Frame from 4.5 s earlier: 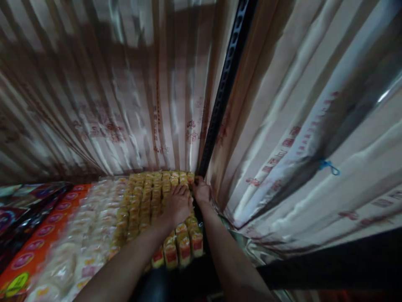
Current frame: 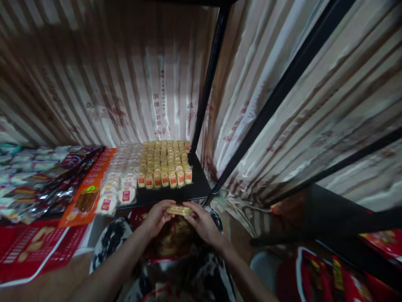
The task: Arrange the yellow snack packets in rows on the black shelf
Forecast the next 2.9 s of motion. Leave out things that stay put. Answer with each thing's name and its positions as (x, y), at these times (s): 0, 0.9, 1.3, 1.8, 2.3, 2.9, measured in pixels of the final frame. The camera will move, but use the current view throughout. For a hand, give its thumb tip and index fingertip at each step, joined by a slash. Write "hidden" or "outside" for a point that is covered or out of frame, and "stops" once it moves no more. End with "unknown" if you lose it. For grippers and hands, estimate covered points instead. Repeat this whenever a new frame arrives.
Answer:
yellow snack packet: (179, 210) (195, 183) (198, 147) (192, 145) (190, 148) (189, 148)
left hand: (172, 204)/(174, 203) (189, 190)/(191, 190) (191, 163)/(195, 157) (192, 155)/(193, 151) stops
right hand: (186, 216)/(182, 205) (193, 187)/(193, 184) (199, 152)/(202, 147) (194, 149)/(194, 146) (192, 152)/(192, 150) (192, 153)/(190, 152)

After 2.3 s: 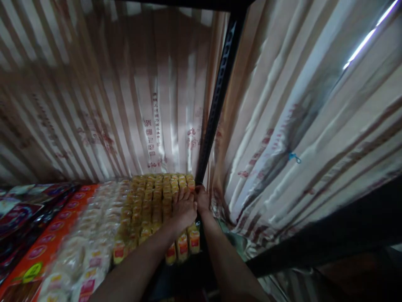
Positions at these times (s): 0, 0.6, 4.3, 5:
right hand: (194, 191)/(194, 188) (194, 192)/(192, 190) outside outside

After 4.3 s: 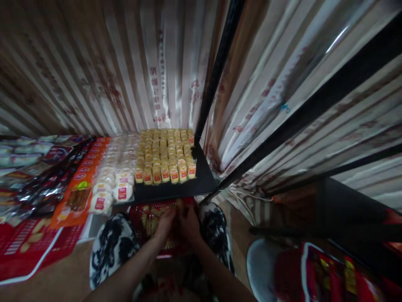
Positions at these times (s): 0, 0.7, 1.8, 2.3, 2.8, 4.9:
yellow snack packet: hidden (186, 207) (204, 139) (196, 143) (193, 142) (192, 142)
right hand: (179, 209)/(181, 207) (194, 207)/(192, 198) (205, 141)/(207, 135) (197, 144)/(197, 140) (196, 146)/(197, 144) unknown

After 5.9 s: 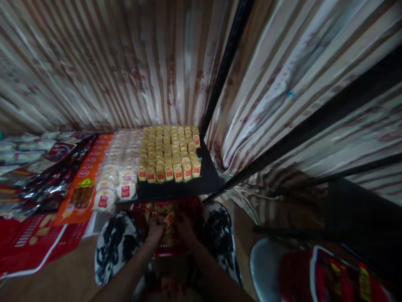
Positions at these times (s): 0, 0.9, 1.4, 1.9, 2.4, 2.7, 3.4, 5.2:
yellow snack packet: (169, 220) (187, 194) (201, 157) (204, 141) (200, 144) stops
left hand: (166, 223)/(165, 221) (181, 195)/(188, 189) (200, 153)/(202, 146) (198, 138)/(203, 131) (197, 139)/(202, 142) stops
right hand: (175, 218)/(172, 213) (197, 200)/(192, 185) (205, 164)/(204, 154) (207, 144)/(207, 138) (202, 147)/(201, 144) stops

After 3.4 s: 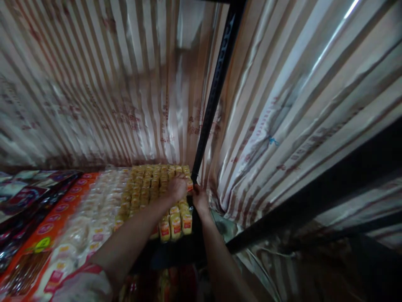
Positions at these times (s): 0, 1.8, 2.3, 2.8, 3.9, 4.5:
yellow snack packet: hidden hidden hidden outside (196, 192) (191, 195)

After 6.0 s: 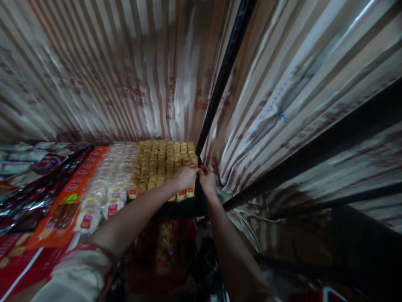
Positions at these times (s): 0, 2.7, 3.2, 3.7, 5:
yellow snack packet: hidden hidden (172, 231) (186, 226) (197, 168)
left hand: (195, 173)/(200, 174) (157, 236)/(162, 231) (159, 232)/(158, 218) (178, 233)/(174, 230) (185, 213)/(191, 216)
right hand: (201, 169)/(200, 167) (165, 226)/(166, 226) (179, 233)/(177, 235) (186, 231)/(189, 223) (200, 170)/(202, 163)

